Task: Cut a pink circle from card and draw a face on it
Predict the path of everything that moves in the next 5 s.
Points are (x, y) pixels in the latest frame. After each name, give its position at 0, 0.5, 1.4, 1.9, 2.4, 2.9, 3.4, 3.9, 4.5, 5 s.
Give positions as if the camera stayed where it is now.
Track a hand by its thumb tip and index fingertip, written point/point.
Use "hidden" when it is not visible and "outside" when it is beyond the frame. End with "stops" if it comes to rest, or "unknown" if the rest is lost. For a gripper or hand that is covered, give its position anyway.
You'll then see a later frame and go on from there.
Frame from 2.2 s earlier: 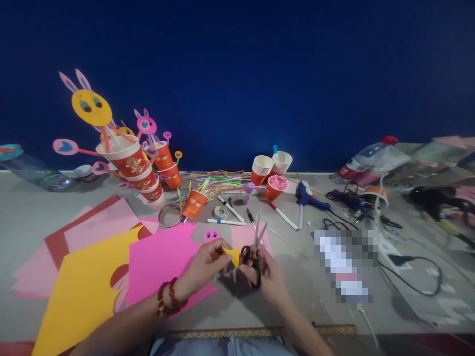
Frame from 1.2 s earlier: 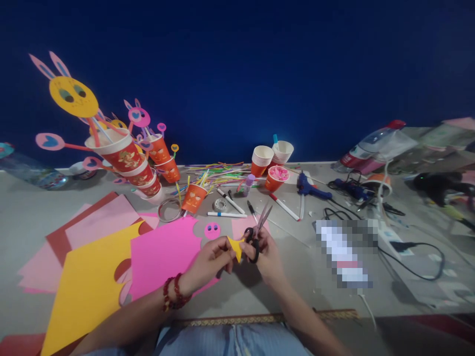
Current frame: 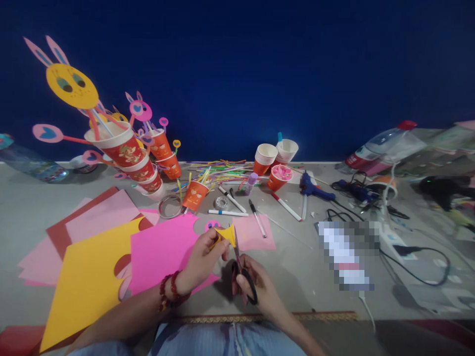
right hand: (238, 275)/(239, 276) (237, 274)/(239, 276) (236, 276)/(239, 278) (236, 275)/(239, 277) (236, 274)/(240, 276) (235, 273)/(241, 278) (235, 273)/(242, 278) (235, 273)/(245, 278) (234, 273)/(248, 274) (238, 271)/(251, 274)

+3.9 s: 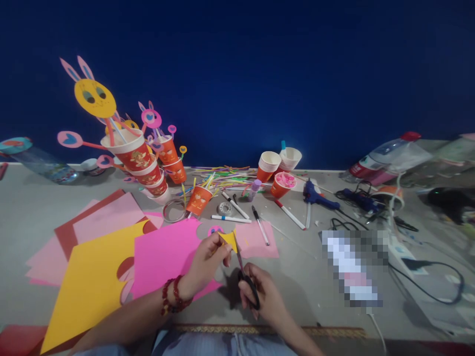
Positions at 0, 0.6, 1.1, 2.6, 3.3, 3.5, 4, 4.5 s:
black-handled scissors: (243, 273) (246, 271) (248, 270) (265, 244) (251, 278) (245, 277) (242, 271) (242, 271)
small yellow card piece: (230, 239) (232, 244) (231, 244) (241, 253) (230, 238) (231, 241) stops
right hand: (238, 280)/(247, 286) (237, 281)/(251, 282) (241, 278)/(254, 282) (246, 253)/(255, 247) (248, 291)/(250, 286) (242, 291)/(244, 285) (241, 286)/(245, 281) (240, 283)/(245, 282)

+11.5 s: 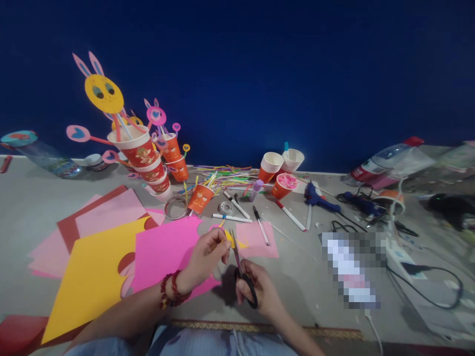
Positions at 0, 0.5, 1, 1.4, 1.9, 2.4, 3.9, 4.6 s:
black-handled scissors: (240, 270) (240, 270) (242, 270) (242, 270) (243, 271) (244, 270) (245, 270) (255, 255)
right hand: (236, 282)/(243, 283) (236, 281)/(245, 283) (239, 281)/(248, 283) (239, 281)/(249, 283) (238, 280)/(250, 282) (239, 280)/(252, 282) (238, 284)/(253, 279) (241, 268)/(248, 264)

